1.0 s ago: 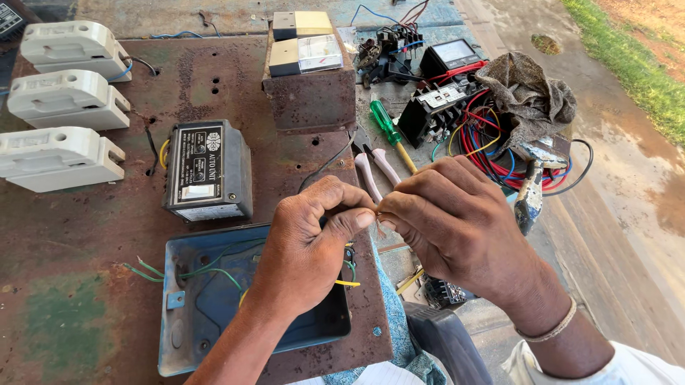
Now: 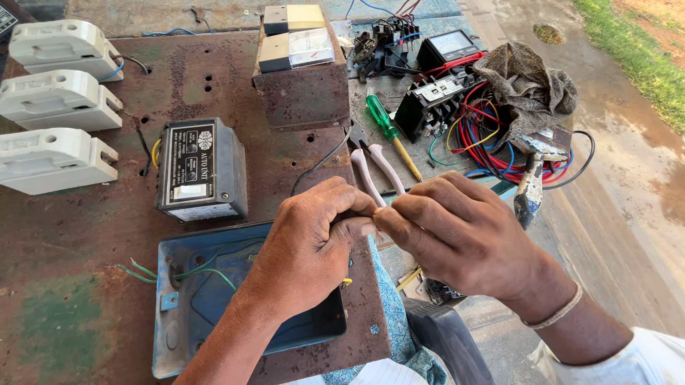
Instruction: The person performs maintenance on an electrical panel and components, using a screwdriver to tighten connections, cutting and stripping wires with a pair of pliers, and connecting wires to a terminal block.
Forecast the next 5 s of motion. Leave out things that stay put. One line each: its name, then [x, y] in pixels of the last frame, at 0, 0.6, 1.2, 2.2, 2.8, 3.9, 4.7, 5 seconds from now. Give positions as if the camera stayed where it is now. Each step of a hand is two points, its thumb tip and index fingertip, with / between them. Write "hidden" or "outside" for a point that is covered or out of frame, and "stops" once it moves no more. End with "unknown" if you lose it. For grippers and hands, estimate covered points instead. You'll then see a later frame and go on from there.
green-handled screwdriver: [390, 133] [390, 133] [390, 133] [390, 132] [407, 124] [331, 159] [336, 171] [344, 178]
yellow wire with stripped end: [348, 217] [361, 221] [372, 220] [368, 200] [354, 189] [321, 160] [320, 154] [324, 155]
left hand: [367, 228]/[376, 213] [365, 230]/[370, 221] [368, 227]/[366, 222] [364, 211]/[364, 213] [346, 195]/[347, 185] [322, 158]/[340, 146] stops
right hand: [396, 242]/[374, 212] [419, 220]/[394, 206] [394, 220]/[376, 212] [407, 161]/[417, 161] [425, 141]/[404, 129] [335, 174]/[327, 151] [343, 164]/[331, 129] [346, 173]/[343, 147]

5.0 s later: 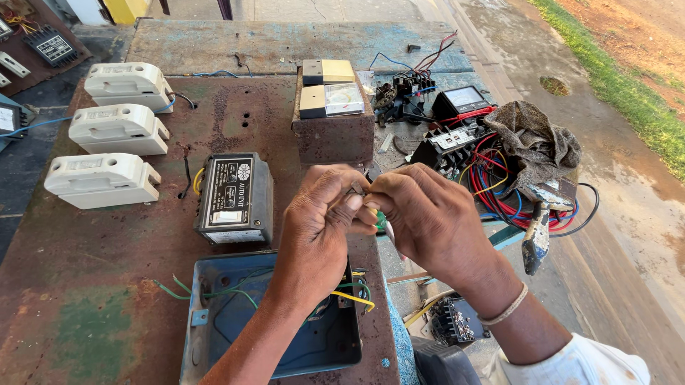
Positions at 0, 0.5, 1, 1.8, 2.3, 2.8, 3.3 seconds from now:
green-handled screwdriver: [374, 214] [379, 210] [381, 218] [381, 212] [369, 202] [352, 209] [381, 184]
pink-handled pliers: [377, 201] [377, 201] [377, 201] [377, 201] [377, 201] [417, 199] [516, 239]
yellow wire with stripped end: [360, 192] [369, 201] [377, 204] [379, 205] [359, 198] [353, 195] [354, 216]
left hand: [360, 194]/[372, 187] [374, 203]/[380, 208] [372, 205]/[380, 208] [377, 208]/[386, 212] [363, 196]/[373, 195] [354, 187]/[368, 191] [379, 186]/[388, 187]
right hand: [377, 210]/[378, 188] [387, 196]/[384, 218] [396, 223]/[389, 196] [410, 233]/[389, 199] [431, 194]/[421, 205] [409, 227]/[417, 226] [480, 281]/[466, 212]

